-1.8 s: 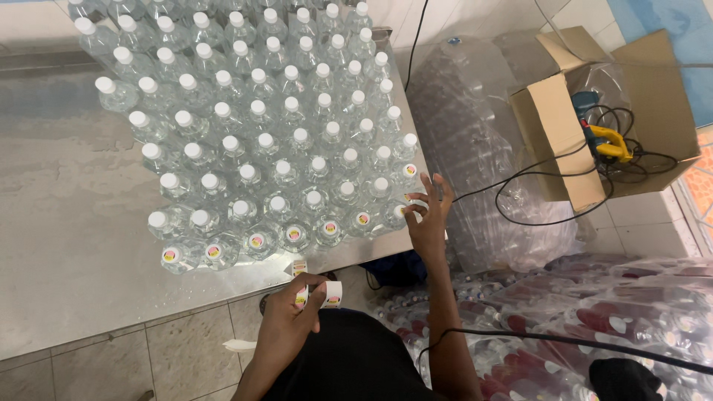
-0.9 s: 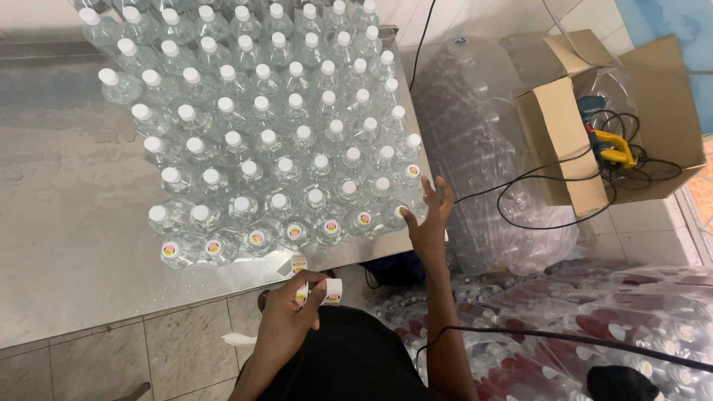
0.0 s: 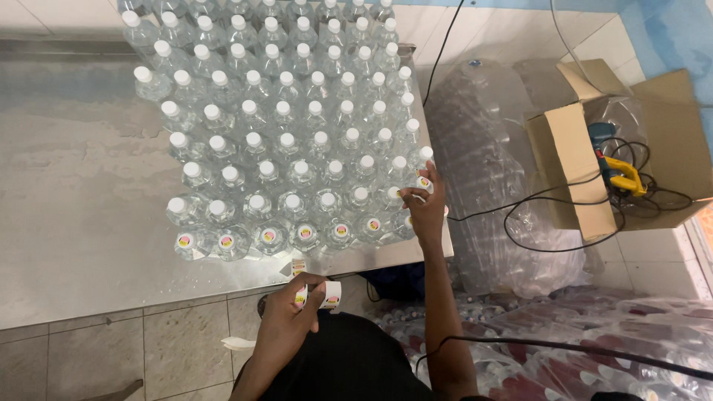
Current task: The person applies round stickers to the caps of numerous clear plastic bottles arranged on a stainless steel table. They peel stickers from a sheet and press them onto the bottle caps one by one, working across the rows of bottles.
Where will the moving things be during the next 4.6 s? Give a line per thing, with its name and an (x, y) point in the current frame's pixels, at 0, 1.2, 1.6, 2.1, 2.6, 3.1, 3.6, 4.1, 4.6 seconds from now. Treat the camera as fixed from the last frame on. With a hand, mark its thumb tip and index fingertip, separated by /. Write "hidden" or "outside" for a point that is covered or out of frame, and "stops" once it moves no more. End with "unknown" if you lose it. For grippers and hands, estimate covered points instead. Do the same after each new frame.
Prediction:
strip of round stickers: (316, 293) (300, 296) (290, 297) (288, 294) (286, 294) (269, 298) (259, 300) (247, 299) (236, 305)
left hand: (323, 286)/(328, 292) (309, 288)/(316, 294) (297, 289)/(305, 292) (294, 285)/(301, 290) (293, 286)/(301, 291) (274, 288)/(285, 292) (265, 290)/(276, 294) (252, 289)/(264, 294) (241, 295)/(252, 300)
right hand: (403, 191)/(429, 163) (388, 185)/(415, 155) (359, 194)/(376, 163) (358, 194)/(372, 162) (357, 183)/(357, 161) (324, 198)/(325, 198) (318, 201)/(328, 172) (329, 184)/(322, 184) (321, 193)/(314, 192)

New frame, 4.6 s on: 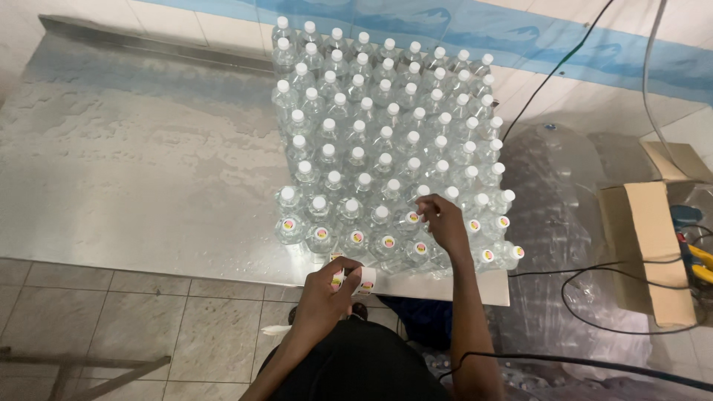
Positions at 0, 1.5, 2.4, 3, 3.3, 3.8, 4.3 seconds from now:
strip of round stickers: (352, 278) (271, 292) (330, 266) (348, 281) (327, 288) (267, 294) (265, 299)
left hand: (360, 270)/(364, 279) (285, 291)/(294, 287) (331, 269)/(348, 260) (344, 272)/(348, 270) (332, 283)/(336, 277) (281, 291)/(291, 283) (265, 283)/(278, 276)
right hand: (425, 205)/(416, 203) (294, 295)/(291, 290) (354, 267)/(352, 263) (371, 282)/(375, 286) (347, 282)/(347, 264) (292, 291)/(289, 265) (285, 297)/(289, 272)

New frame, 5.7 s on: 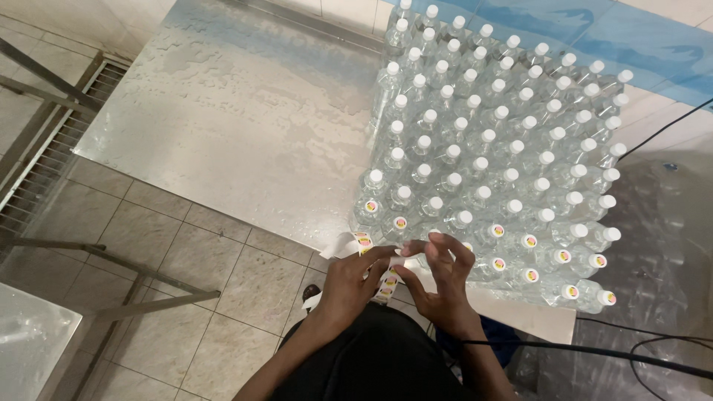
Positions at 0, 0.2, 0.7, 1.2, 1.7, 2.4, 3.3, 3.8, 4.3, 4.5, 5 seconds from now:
strip of round stickers: (383, 272) (377, 257) (367, 250) (373, 248) (324, 262) (258, 193) (242, 180) (256, 177) (277, 182) (281, 183) (299, 186)
left hand: (385, 260)/(394, 250) (386, 262)/(394, 255) (388, 269)/(397, 260) (399, 264)/(399, 260) (322, 253)/(337, 253) (259, 183)/(272, 193) (246, 168)/(260, 184) (261, 166)/(274, 181) (279, 171)/(293, 184) (283, 172)/(298, 186) (300, 176)/(314, 189)
right hand: (399, 265)/(429, 248) (402, 266)/(421, 261) (407, 264)/(428, 254) (420, 261)/(448, 252) (393, 178)/(415, 147) (362, 156)/(376, 127) (364, 147)/(386, 120) (396, 171)/(426, 149) (397, 168)/(413, 146) (400, 169)/(429, 143) (432, 175)/(455, 159)

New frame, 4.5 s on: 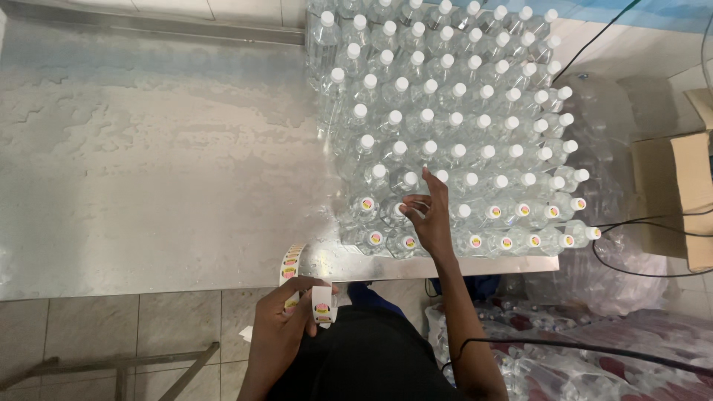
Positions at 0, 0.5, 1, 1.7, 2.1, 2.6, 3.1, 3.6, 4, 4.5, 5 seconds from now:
strip of round stickers: (314, 300) (334, 293) (359, 282) (367, 278) (367, 279) (375, 280) (386, 278) (387, 277) (395, 276) (393, 237) (413, 239)
left hand: (312, 288)/(332, 292) (330, 282)/(349, 286) (357, 271)/(374, 276) (365, 267)/(380, 273) (365, 268)/(381, 274) (370, 268)/(388, 275) (382, 267)/(398, 274) (385, 267)/(401, 273) (392, 264)/(409, 272) (425, 248)/(420, 240) (438, 247)/(448, 236)
right hand: (403, 204)/(424, 170) (438, 201)/(455, 177) (442, 205)/(456, 180) (444, 204)/(454, 180) (441, 204)/(457, 177) (478, 197)/(478, 196) (477, 205)/(474, 209) (473, 208)/(478, 195) (481, 198)/(477, 202) (436, 271)/(435, 244) (452, 256)/(460, 247)

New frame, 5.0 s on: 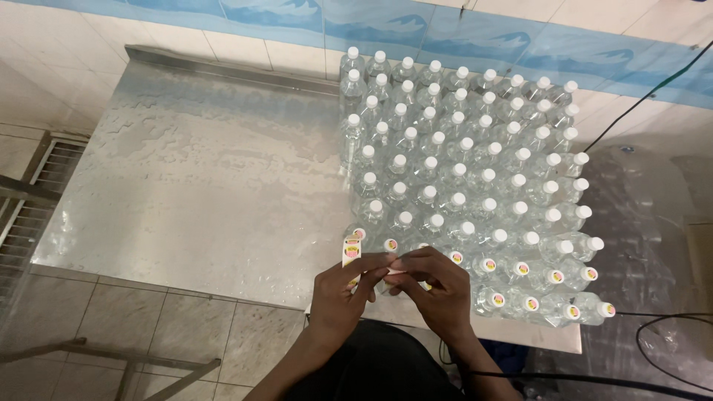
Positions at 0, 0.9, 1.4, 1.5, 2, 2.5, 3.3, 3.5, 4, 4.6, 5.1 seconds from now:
strip of round stickers: (355, 255) (372, 255) (377, 257) (374, 257) (369, 250) (377, 262) (405, 287) (403, 285) (378, 269) (388, 281) (246, 322)
left hand: (379, 267)/(392, 259) (405, 268)/(403, 269) (403, 271)/(407, 268) (403, 268)/(408, 261) (400, 267)/(402, 265) (397, 271)/(400, 268) (385, 270)/(393, 262) (391, 275)/(397, 264) (400, 288)/(406, 277) (385, 281)/(386, 278) (252, 313)/(263, 316)
right hand: (390, 278)/(395, 268) (412, 279)/(421, 265) (416, 268)/(437, 258) (419, 272)/(437, 265) (412, 270)/(451, 256) (415, 268)/(457, 250) (457, 284)/(464, 289) (413, 285)/(447, 272) (420, 274)/(448, 267) (414, 282)/(445, 275) (375, 200)/(388, 171)

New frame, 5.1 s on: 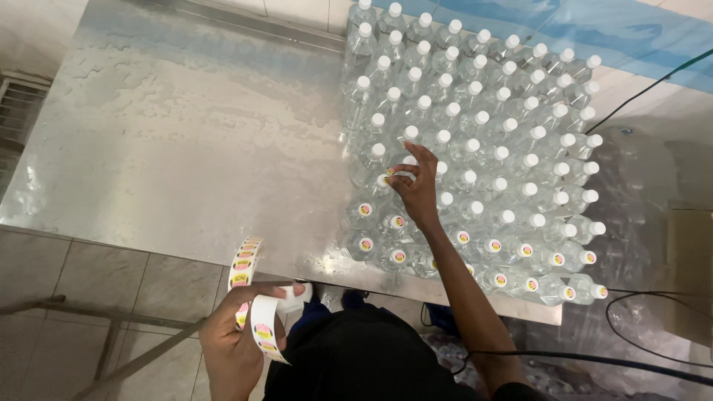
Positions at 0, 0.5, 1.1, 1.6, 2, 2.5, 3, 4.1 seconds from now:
strip of round stickers: (263, 312) (259, 300) (260, 287) (269, 277) (270, 274) (277, 271) (287, 271) (292, 270)
left hand: (268, 302)/(281, 305) (265, 288)/(276, 291) (264, 277)/(279, 277) (266, 259)/(288, 265) (267, 257)/(288, 263) (279, 259)/(294, 261) (295, 270)/(304, 262) (301, 269)/(311, 263)
right hand: (388, 176)/(405, 145) (383, 175)/(392, 146) (399, 170)/(421, 137) (417, 189)/(438, 152) (416, 187)/(429, 157) (443, 178)/(473, 151) (453, 191)/(474, 166) (490, 197)/(489, 200)

